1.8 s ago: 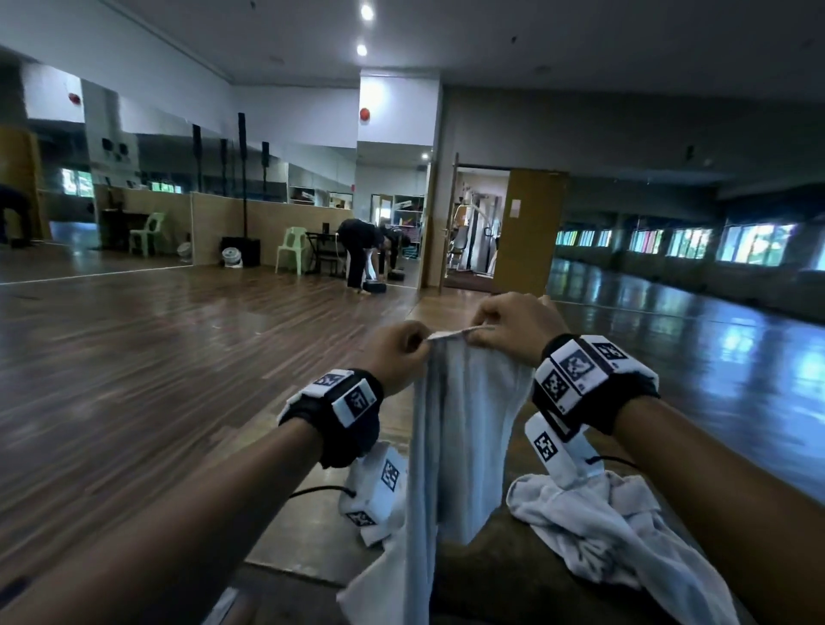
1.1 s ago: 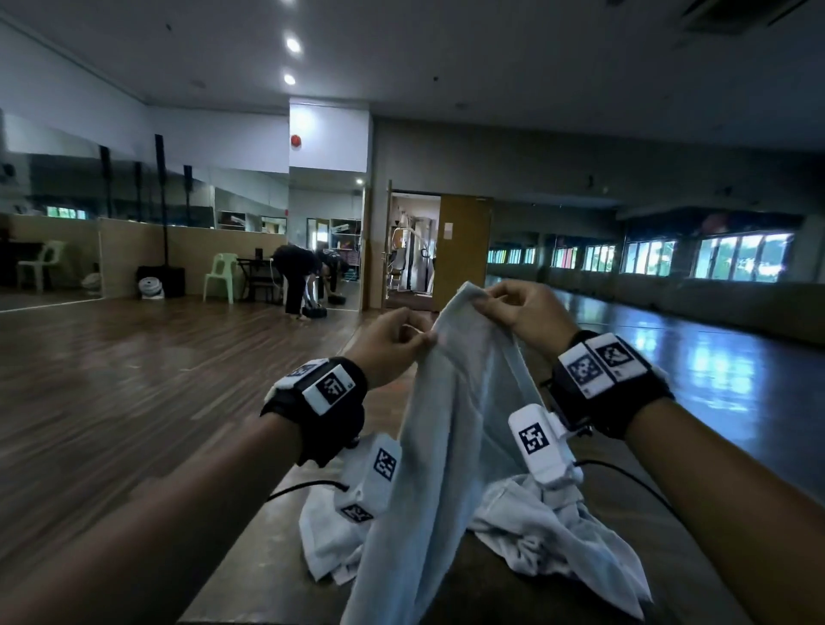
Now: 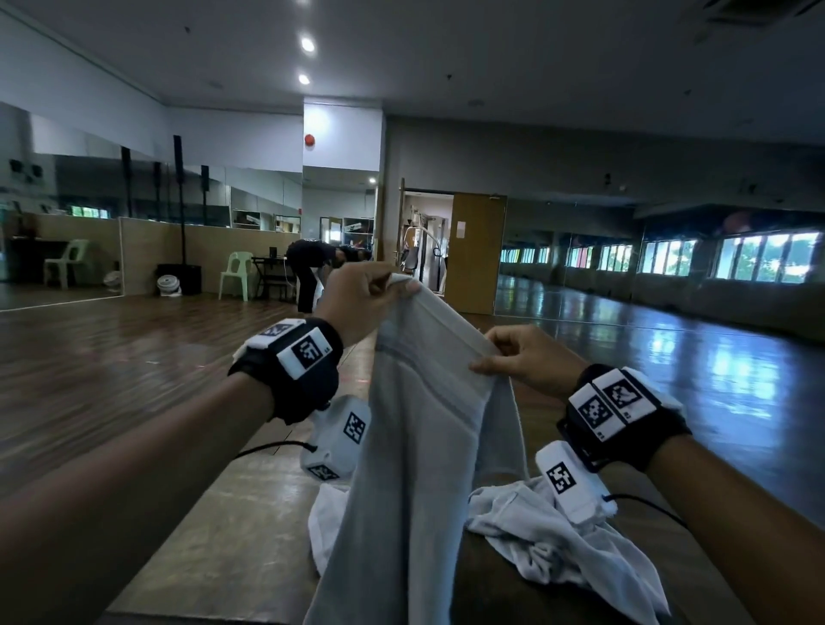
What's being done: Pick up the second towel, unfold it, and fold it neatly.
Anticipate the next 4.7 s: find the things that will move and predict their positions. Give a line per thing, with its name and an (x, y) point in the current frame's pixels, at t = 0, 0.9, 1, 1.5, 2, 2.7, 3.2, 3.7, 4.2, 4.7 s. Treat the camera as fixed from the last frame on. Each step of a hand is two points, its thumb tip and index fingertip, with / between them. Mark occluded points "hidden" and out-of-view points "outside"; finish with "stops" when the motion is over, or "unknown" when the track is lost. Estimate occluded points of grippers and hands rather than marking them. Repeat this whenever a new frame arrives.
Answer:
white towel with checkered stripe: (419, 457) (469, 367) (458, 374) (428, 464) (415, 525) (414, 565) stops
left hand: (416, 282)/(398, 293) (292, 44)/(289, 52) (296, 78)/(290, 84) (334, 299)/(326, 295) (338, 415)/(338, 416) (336, 569)/(339, 569) (337, 541)/(339, 543) (332, 609)/(338, 605) outside outside/(322, 615)
right hand: (469, 366)/(472, 360) (670, 115)/(676, 107) (654, 131)/(660, 119) (522, 312)/(521, 307) (506, 423)/(503, 423) (491, 580)/(489, 584) (497, 547)/(496, 545) (522, 616)/(513, 609) outside/(509, 617) outside

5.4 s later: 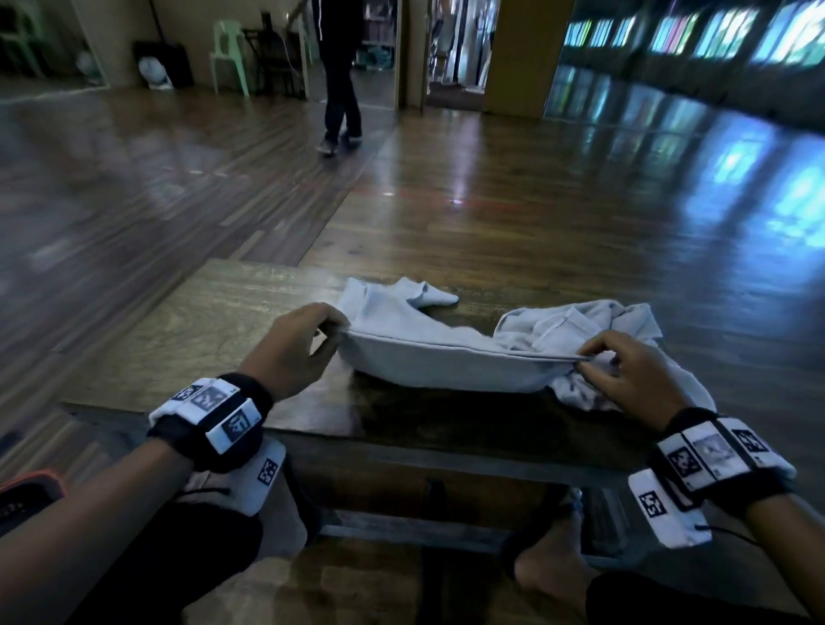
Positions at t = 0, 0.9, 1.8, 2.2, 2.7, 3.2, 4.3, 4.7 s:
white towel with checkered stripe: (445, 354) (499, 258) (444, 382) (443, 375) (439, 415) (444, 384) (441, 383) (440, 419)
left hand: (337, 334)/(343, 328) (302, 50)/(308, 65) (327, 273)/(331, 278) (343, 278)/(346, 275) (339, 411)/(342, 407) (350, 359)/(349, 353) (344, 397)/(345, 386) (330, 346)/(338, 352)
right hand: (579, 368)/(580, 359) (763, 113)/(752, 111) (573, 302)/(569, 300) (558, 300)/(552, 295) (535, 434)/(531, 435) (547, 364)/(544, 362) (546, 413)/(542, 401) (551, 375)/(545, 369)

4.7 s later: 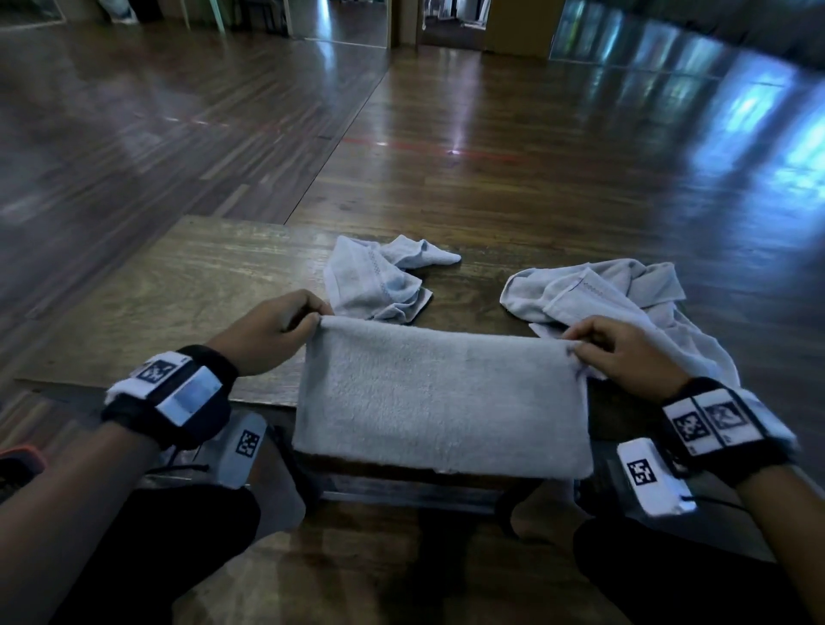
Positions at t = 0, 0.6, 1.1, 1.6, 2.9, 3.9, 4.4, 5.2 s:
white towel with checkered stripe: (445, 397) (442, 393) (436, 391) (430, 390) (402, 373) (407, 381) (403, 388) (442, 398)
left hand: (318, 316)/(327, 324) (419, 367)/(417, 337) (442, 401)/(430, 357) (408, 400)/(383, 357) (494, 462)/(494, 439) (348, 375)/(341, 388) (346, 384)/(337, 389) (398, 337)/(395, 337)
right hand: (569, 346)/(563, 341) (526, 357)/(549, 380) (543, 350)/(556, 365) (473, 401)/(489, 366) (507, 365)/(515, 362) (398, 313)/(398, 314) (383, 324)/(382, 316) (482, 353)/(487, 353)

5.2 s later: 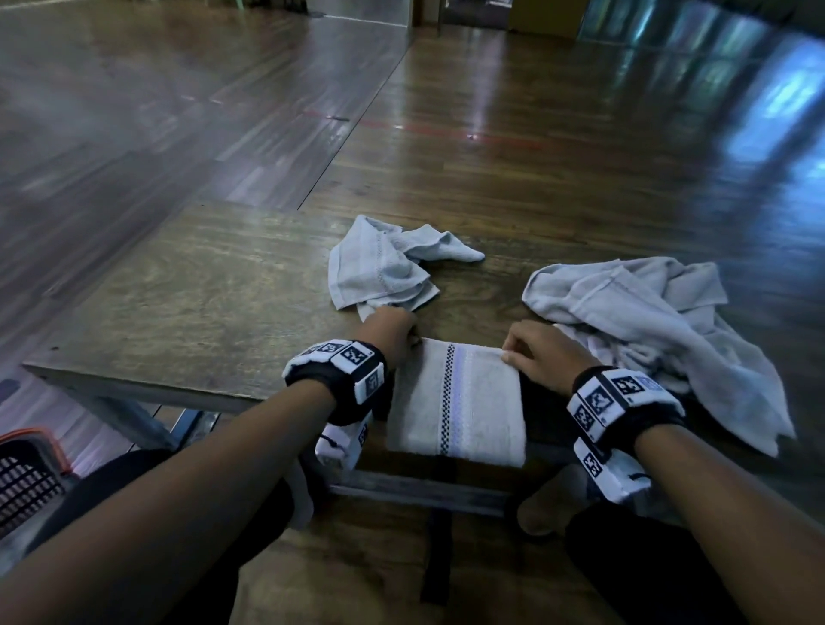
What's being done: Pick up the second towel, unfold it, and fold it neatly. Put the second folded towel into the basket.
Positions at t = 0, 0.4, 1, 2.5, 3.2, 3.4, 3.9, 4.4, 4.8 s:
white towel with checkered stripe: (458, 401) (461, 395) (474, 396) (461, 390) (531, 393) (585, 365) (74, 369) hidden outside
left hand: (413, 334)/(409, 334) (429, 334)/(429, 323) (473, 384)/(465, 344) (419, 370)/(407, 386) (432, 340)/(436, 357) (426, 266)/(429, 295) unknown
right hand: (502, 355)/(509, 355) (507, 341)/(503, 339) (486, 374)/(500, 341) (504, 375)/(509, 384) (663, 361)/(652, 380) (822, 320)/(784, 355) (311, 202)/(306, 226) unknown

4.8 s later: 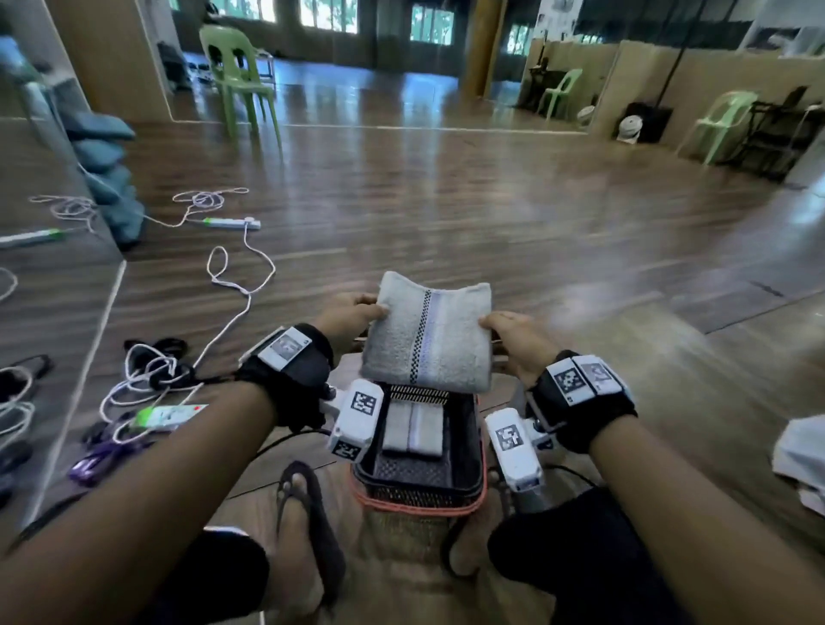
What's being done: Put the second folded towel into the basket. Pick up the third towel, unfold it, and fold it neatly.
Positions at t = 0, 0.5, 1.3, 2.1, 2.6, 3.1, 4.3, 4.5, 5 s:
white towel with checkered stripe: (429, 335) (417, 418) (415, 415) (422, 422) (422, 422) (422, 422) hidden hidden hidden
white towel with checkered stripe: (805, 465) (805, 465) (805, 465) (805, 465) (805, 465) (805, 465) (824, 473) (824, 475) outside
left hand: (388, 310)/(394, 307) (393, 409)/(397, 415) (403, 407)/(397, 388) (412, 388)/(402, 395) (503, 247)/(481, 255) (762, 317)/(716, 310) (801, 479)/(804, 476) (805, 468)/(805, 471) outside
right hand: (479, 322)/(475, 324) (441, 407)/(438, 418) (427, 406)/(435, 392) (432, 397)/(441, 404) (553, 282)/(563, 290) outside outside outside outside

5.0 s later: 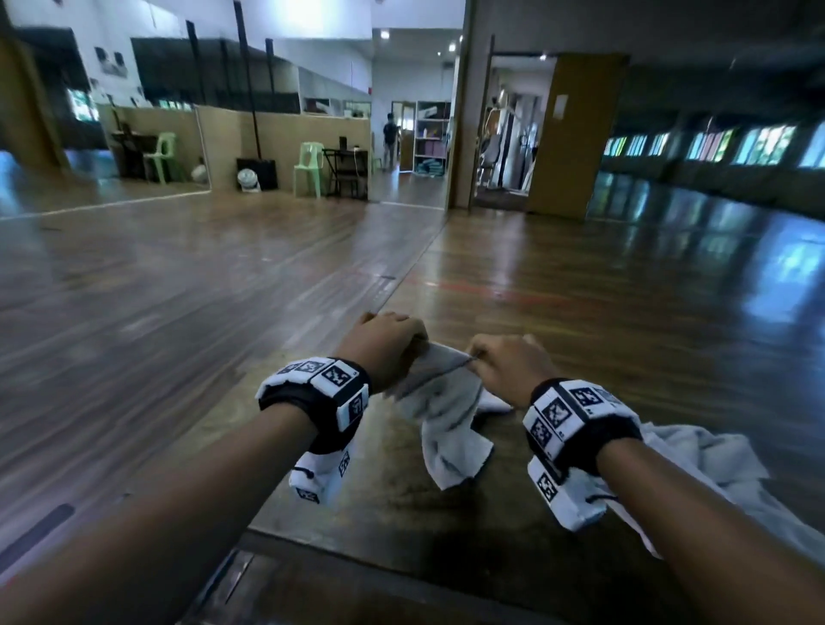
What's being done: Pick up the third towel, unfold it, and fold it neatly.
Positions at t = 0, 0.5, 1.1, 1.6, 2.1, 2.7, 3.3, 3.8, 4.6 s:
white towel with checkered stripe: (445, 410) (543, 458) (643, 458) (620, 445) (646, 485) (732, 495) (577, 367) (582, 216) (503, 521)
left hand: (419, 342)/(429, 334) (482, 101)/(480, 113) outside (581, 166)/(569, 192) (476, 203)/(444, 214) outside (377, 100)/(371, 115) outside (392, 389)/(380, 401)
right hand: (470, 358)/(470, 362) (594, 165)/(588, 160) (664, 93)/(666, 113) (735, 52)/(740, 51) outside outside outside outside (662, 427)/(664, 423)

